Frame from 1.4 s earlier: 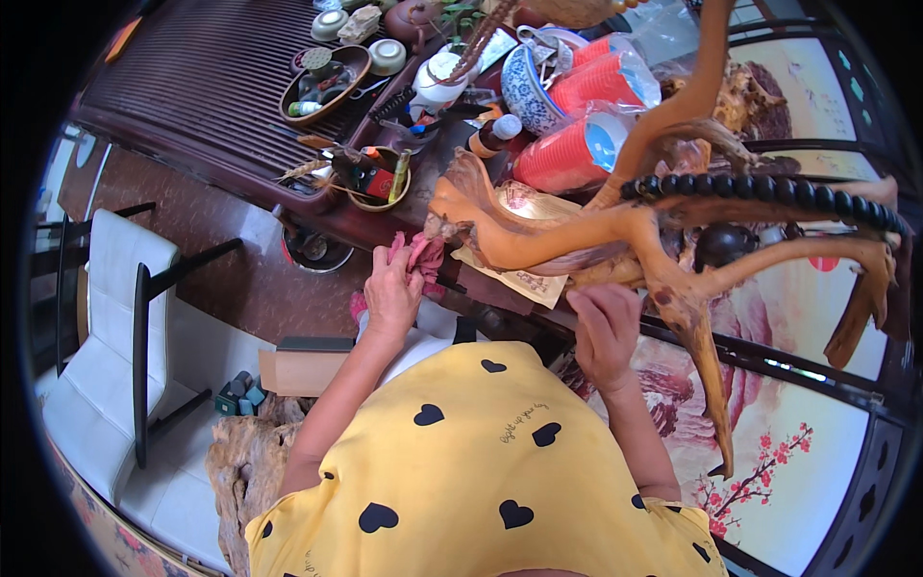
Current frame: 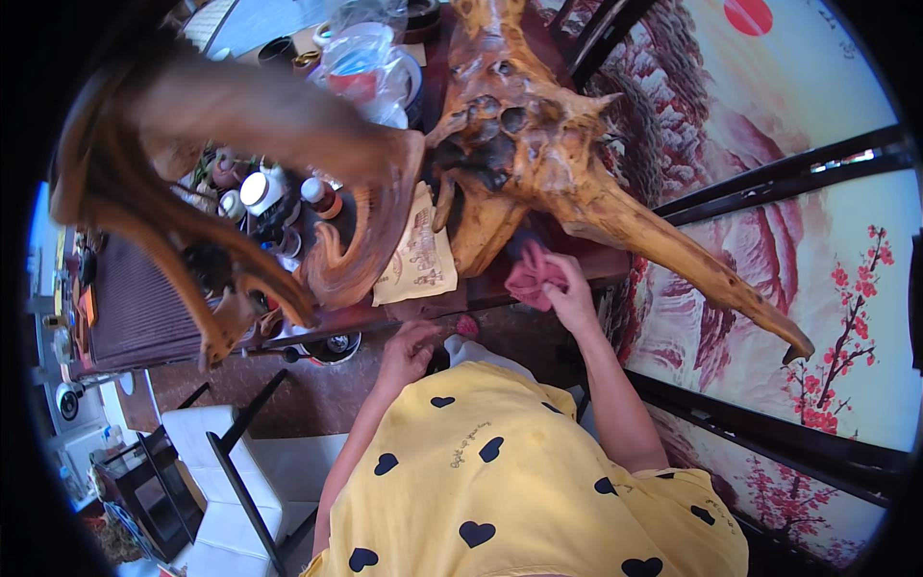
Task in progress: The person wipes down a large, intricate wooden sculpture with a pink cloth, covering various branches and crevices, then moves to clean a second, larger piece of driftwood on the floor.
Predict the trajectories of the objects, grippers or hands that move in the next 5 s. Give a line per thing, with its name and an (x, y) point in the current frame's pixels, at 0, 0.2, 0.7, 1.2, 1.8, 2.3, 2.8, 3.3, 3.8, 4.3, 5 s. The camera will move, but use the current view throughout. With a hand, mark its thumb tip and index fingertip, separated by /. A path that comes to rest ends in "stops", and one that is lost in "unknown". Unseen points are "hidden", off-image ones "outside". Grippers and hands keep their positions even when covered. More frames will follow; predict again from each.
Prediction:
pink cloth: (532, 277) (520, 265) hidden hidden (543, 252) (580, 148) (554, 197) (554, 205) (486, 288) (462, 271) (563, 253)
left hand: (430, 348)/(437, 329) (424, 342)/(426, 331) (400, 349)/(405, 339) (412, 352)/(417, 342) (419, 340)/(424, 330) (426, 334)/(431, 324) (441, 321)/(446, 313) (452, 321)/(454, 317) (445, 329)/(453, 318) (422, 361)/(429, 348) (395, 379)/(405, 370)
right hand: (543, 283)/(541, 258) (480, 297)/(476, 276) (560, 246)/(574, 229) (511, 181)/(524, 163) (513, 280)/(513, 255) (579, 166)/(583, 151) (556, 205)/(550, 185) (555, 235)/(566, 212) (486, 260)/(480, 246) (464, 293)/(459, 266) (560, 274)/(556, 264)

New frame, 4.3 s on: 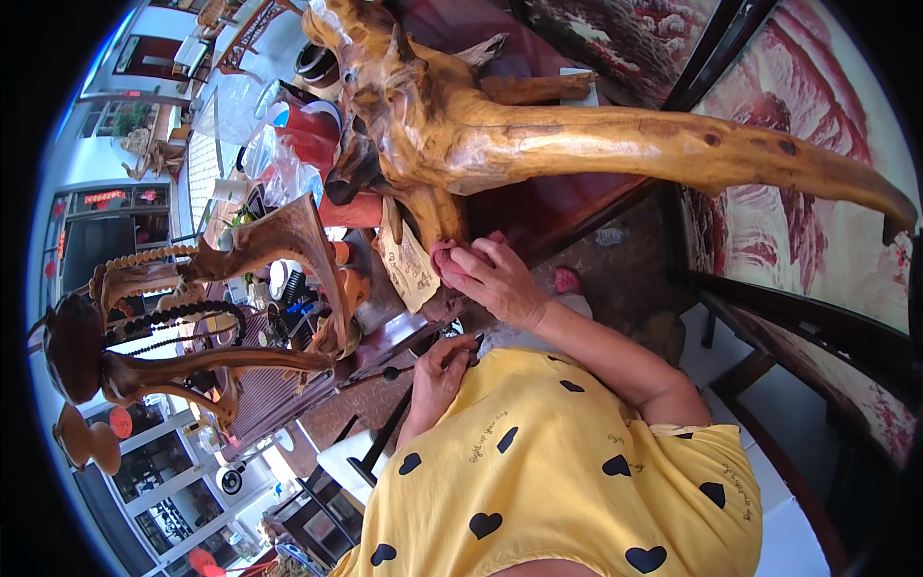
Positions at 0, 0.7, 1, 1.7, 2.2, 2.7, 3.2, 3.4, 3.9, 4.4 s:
pink cloth: (450, 263) (578, 184) (555, 180) (607, 132) (597, 137) (601, 123) (604, 65) (486, 50) (522, 126) (467, 61)
left hand: (464, 354)/(470, 339) (451, 377)/(458, 366) (456, 375)/(462, 364) (422, 305)/(424, 292) (592, 250)/(549, 172) (569, 194)/(572, 125) (560, 170)/(561, 128) (566, 171)/(563, 129) (584, 163)/(567, 125) (576, 164)/(567, 132)
right hand: (466, 281)/(440, 262) (587, 207)/(577, 198) (549, 197)/(544, 197) (606, 147)/(598, 131) (606, 165)/(594, 146) (616, 139)/(605, 126) (616, 86)/(611, 69) (504, 72)/(493, 52) (518, 109)/(511, 99) (496, 92)/(477, 62)

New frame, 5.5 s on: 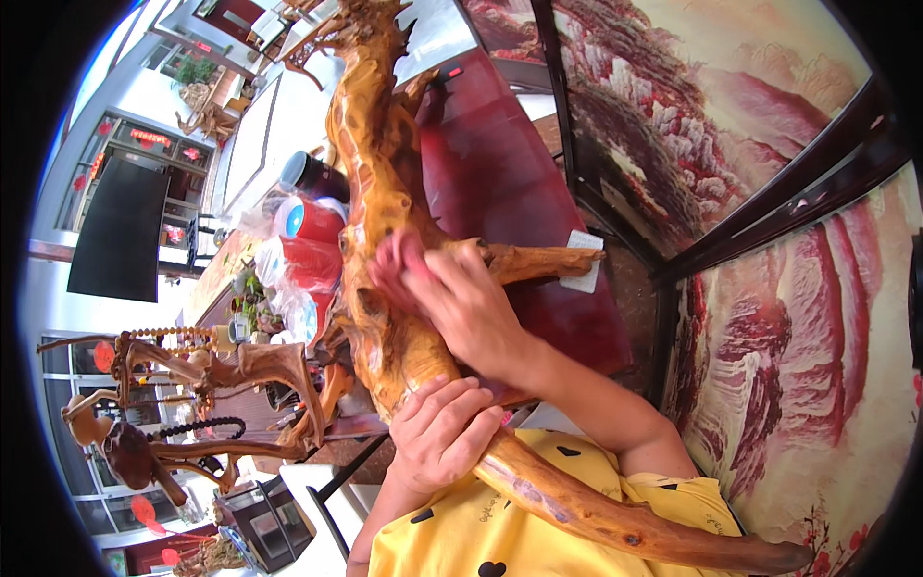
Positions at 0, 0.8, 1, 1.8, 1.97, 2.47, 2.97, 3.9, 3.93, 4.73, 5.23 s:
pink cloth: (399, 268) (485, 242) (530, 250) (338, 233) (354, 264) (420, 256) (417, 260) (325, 406) (303, 401) (366, 335) (390, 384)
left hand: (500, 421)/(497, 406) (501, 425)/(490, 411) (499, 422)/(492, 411) (502, 424)/(497, 408) (499, 423)/(494, 409) (496, 420)/(496, 405) (506, 451)/(500, 410) (306, 418)/(298, 395) (294, 413)/(280, 387) (373, 362)/(353, 344) (372, 392)/(362, 368)
right hand: (426, 301)/(410, 274) (503, 277)/(495, 266) (541, 247)/(533, 233) (359, 245)/(344, 215) (385, 274)/(364, 245) (444, 248)/(418, 215) (444, 251)/(416, 197) (481, 407)/(450, 393) (483, 404)/(450, 393) (522, 446)/(519, 476) (526, 438)/(519, 475)

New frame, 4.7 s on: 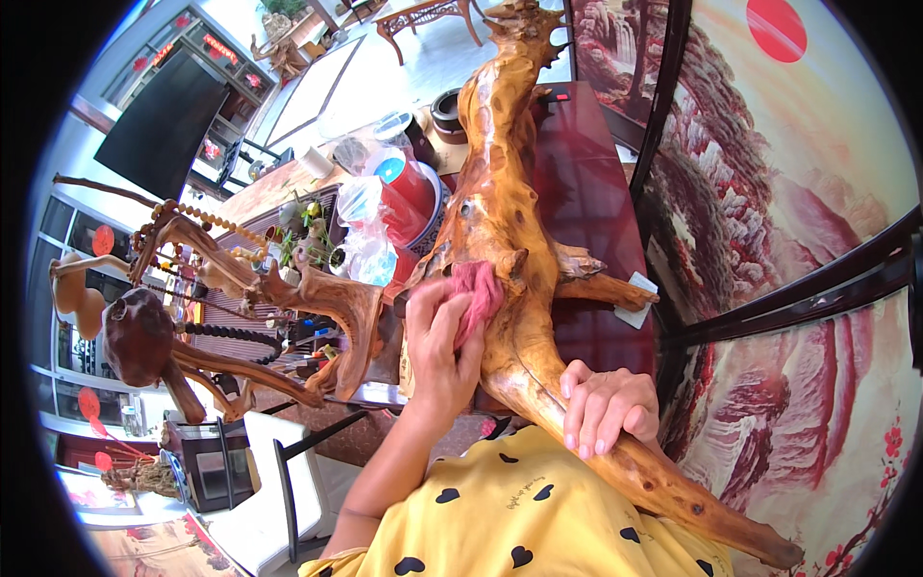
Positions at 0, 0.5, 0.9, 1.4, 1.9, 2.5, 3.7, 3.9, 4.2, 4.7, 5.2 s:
pink cloth: (477, 293) (491, 346) (487, 223) (444, 182) (488, 145) (505, 99) (481, 166) (460, 133) (491, 102) (509, 85) (535, 153)
left hand: (472, 321)/(462, 297) (467, 349)/(468, 322) (479, 237)/(472, 224) (435, 191)/(441, 186) (489, 165)/(488, 150) (493, 125)/(506, 104) (464, 180)/(461, 166) (454, 146)/(471, 136) (473, 132)/(496, 114) (543, 120)/(547, 116) (517, 171)/(530, 181)
right hand: (639, 415)/(605, 452) (645, 408)/(606, 451) (637, 411)/(606, 450) (630, 411)/(600, 452) (641, 409)/(602, 452) (623, 408)/(594, 448) (625, 411)/(596, 450) (629, 408)/(599, 445) (620, 415)/(592, 455) stops

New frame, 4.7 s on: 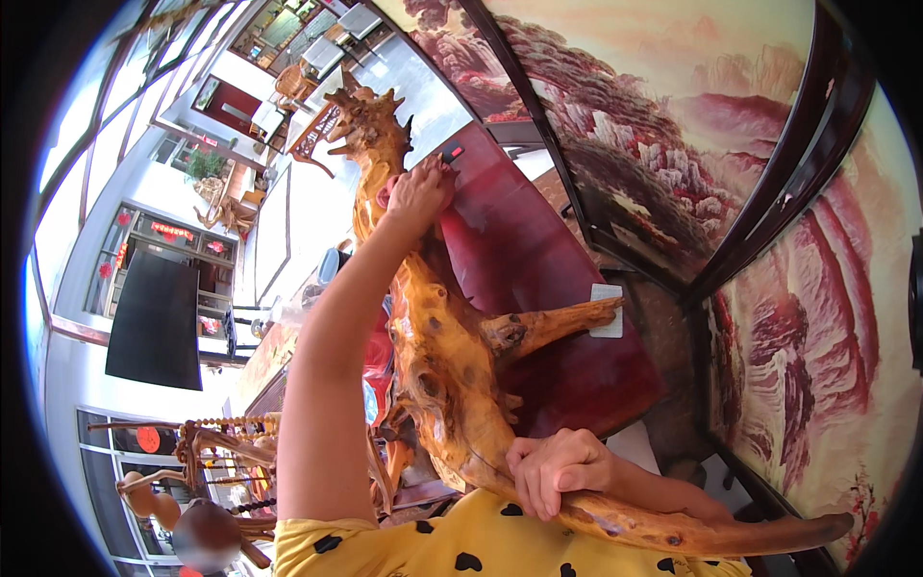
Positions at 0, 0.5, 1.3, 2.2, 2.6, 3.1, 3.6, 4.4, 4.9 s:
pink cloth: (392, 188) (448, 232) (481, 310) (343, 171) (386, 166) (440, 286) (394, 310) (395, 161) (420, 230)
left hand: (437, 199)/(440, 192) (441, 258)/(457, 258) (455, 313)/(480, 313) (346, 210)/(355, 179) (394, 201)/(385, 170) (413, 304)/(430, 284) (395, 330)/(395, 322) (399, 194)/(385, 171) (399, 225)/(403, 212)
right hand: (557, 480)/(561, 509) (555, 477)/(560, 507) (555, 466)/(557, 500) (559, 463)/(561, 498) (566, 467)/(568, 500) (567, 456)/(566, 492) (570, 454)/(570, 492) (578, 457)/(570, 497) (572, 454)/(564, 492)

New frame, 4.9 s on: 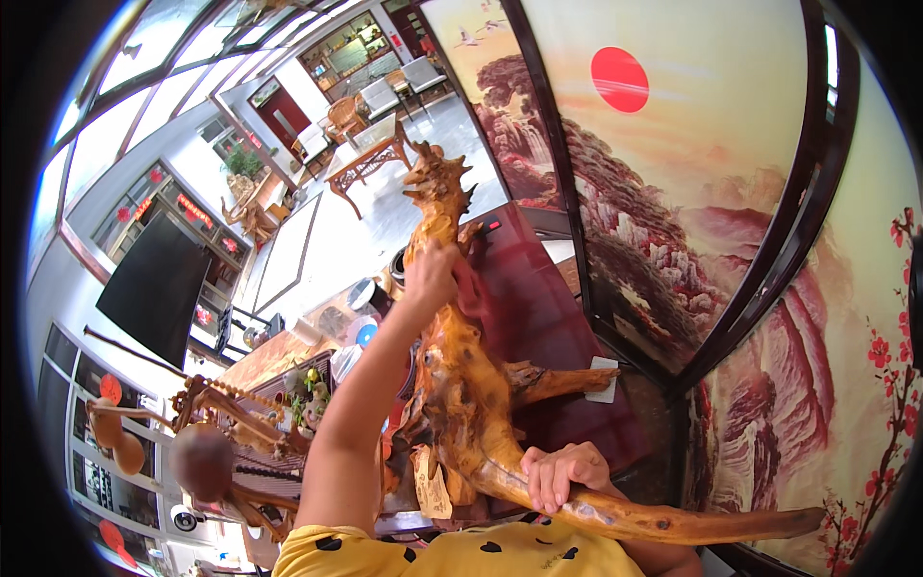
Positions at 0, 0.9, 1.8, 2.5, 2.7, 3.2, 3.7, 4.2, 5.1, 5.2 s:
pink cloth: (463, 281) (470, 287) (430, 334) (450, 364) (423, 358) (443, 354) (445, 362) (466, 431) (435, 422) (431, 418)
left hand: (447, 272)/(452, 262) (442, 300)/(452, 289) (423, 342)/(424, 343) (411, 382)/(430, 357) (416, 399)/(422, 387) (420, 391)/(436, 357) (437, 397)/(443, 365) (463, 465)/(468, 440) (461, 465)/(441, 438) (450, 467)/(438, 442)
right hand: (578, 465)/(564, 504) (578, 468)/(566, 507) (588, 463)/(576, 506) (594, 456)/(583, 497) (594, 451)/(585, 496) (599, 446)/(588, 492) (604, 443)/(594, 490) (605, 439)/(596, 488) stops

